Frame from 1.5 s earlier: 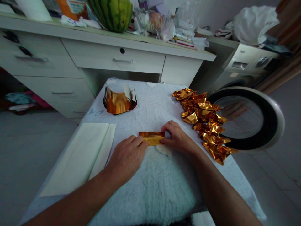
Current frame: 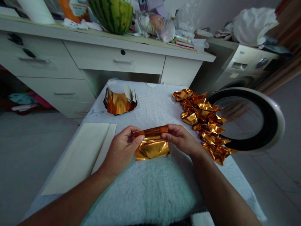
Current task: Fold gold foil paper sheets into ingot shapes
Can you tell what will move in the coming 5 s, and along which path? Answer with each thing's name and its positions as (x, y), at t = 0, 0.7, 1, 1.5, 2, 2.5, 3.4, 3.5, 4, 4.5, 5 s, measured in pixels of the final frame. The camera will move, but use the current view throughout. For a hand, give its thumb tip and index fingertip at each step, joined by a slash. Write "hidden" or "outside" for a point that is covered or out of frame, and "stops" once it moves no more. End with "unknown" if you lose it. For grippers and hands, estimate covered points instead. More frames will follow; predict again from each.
gold foil paper sheet with white backing: (152, 143) (150, 141) (153, 130) (148, 131) (147, 131) (148, 136) (151, 143) (152, 143) (152, 144) (151, 142) (150, 140)
left hand: (144, 135)/(142, 135) (143, 132)/(144, 129) (137, 134)/(133, 124) (150, 138)/(149, 127) (139, 131)/(140, 124) (140, 134)/(131, 122) (140, 143)/(148, 142) (142, 144)/(151, 146) (151, 159)/(152, 144) (146, 151)/(151, 149) (144, 150)/(147, 152)
right hand: (161, 136)/(160, 137) (159, 134)/(161, 134) (160, 129)/(164, 130) (151, 140)/(147, 132) (167, 128)/(165, 130) (158, 130)/(162, 130) (161, 138)/(157, 139) (162, 138)/(156, 139) (165, 147)/(155, 144) (159, 144)/(159, 146) (160, 145)/(158, 141)

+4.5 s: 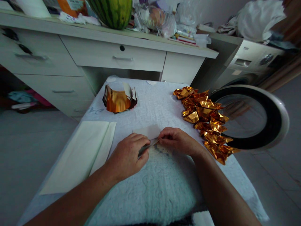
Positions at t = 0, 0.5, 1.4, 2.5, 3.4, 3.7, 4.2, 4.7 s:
gold foil paper sheet with white backing: (151, 141) (150, 139) (150, 138) (149, 134) (148, 134) (148, 134) (148, 134) (149, 129)
left hand: (147, 150)/(151, 148) (144, 149)/(147, 151) (140, 142)/(142, 141) (139, 141)/(142, 138) (139, 140)/(142, 130) (139, 140)/(141, 130) (139, 140)/(141, 131) (142, 135)/(129, 118)
right hand: (160, 143)/(159, 145) (160, 144)/(158, 140) (158, 139)/(160, 139) (154, 135)/(157, 131) (153, 133)/(156, 132) (153, 132)/(157, 133) (153, 132)/(157, 133) (159, 128)/(162, 129)

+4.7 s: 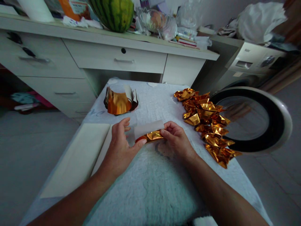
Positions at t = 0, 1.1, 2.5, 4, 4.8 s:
gold foil paper sheet with white backing: (150, 132) (149, 134) (150, 140) (153, 139) (153, 138)
left hand: (143, 138)/(130, 120) (144, 138)/(139, 123) (141, 141)/(149, 133) (148, 148)/(156, 144) (147, 150)/(156, 144)
right hand: (160, 130)/(163, 131) (160, 131)/(163, 131) (161, 136)/(159, 129) (160, 136)/(160, 126) (159, 137)/(159, 126)

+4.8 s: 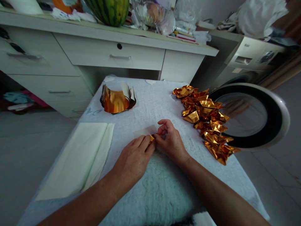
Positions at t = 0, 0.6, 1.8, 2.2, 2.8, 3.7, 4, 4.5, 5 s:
left hand: (146, 149)/(155, 143) (145, 149)/(155, 141) (150, 148)/(154, 144) (148, 141)/(140, 121) (149, 140)/(147, 143) (151, 143)/(149, 139) (147, 140)/(141, 124) (144, 141)/(148, 134) (153, 147)/(158, 145)
right hand: (157, 136)/(157, 124) (157, 133)/(160, 139) (157, 136)/(157, 137) (156, 136)/(159, 138) (157, 136)/(160, 138) (156, 134)/(160, 136) (157, 132)/(160, 134) (159, 134)/(160, 126) (160, 134)/(159, 126)

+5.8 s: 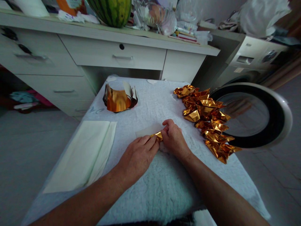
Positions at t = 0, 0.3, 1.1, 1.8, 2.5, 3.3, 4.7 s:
left hand: (151, 146)/(159, 143) (152, 147)/(159, 143) (152, 146)/(162, 141) (147, 151)/(156, 144) (136, 158)/(146, 150) (137, 157)/(143, 152) (140, 141)/(146, 137)
right hand: (164, 131)/(162, 125) (166, 133)/(162, 126) (169, 131)/(166, 128) (159, 137)/(158, 137) (150, 141)/(157, 134) (170, 135)/(169, 129) (160, 142)/(156, 143)

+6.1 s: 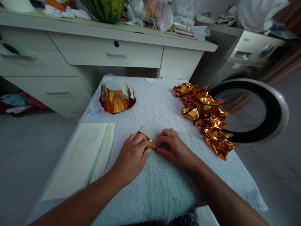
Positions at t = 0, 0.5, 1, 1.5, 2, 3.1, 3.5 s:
left hand: (149, 147)/(150, 151) (148, 147)/(149, 149) (148, 145)/(149, 149) (147, 146)/(148, 150) (146, 145)/(148, 149) (148, 147)/(154, 145) (147, 147)/(154, 145)
right hand: (157, 150)/(158, 150) (157, 147)/(158, 149) (156, 145)/(158, 149) (157, 146)/(158, 148) (157, 146)/(158, 148) (152, 145)/(157, 137) (159, 146)/(156, 134)

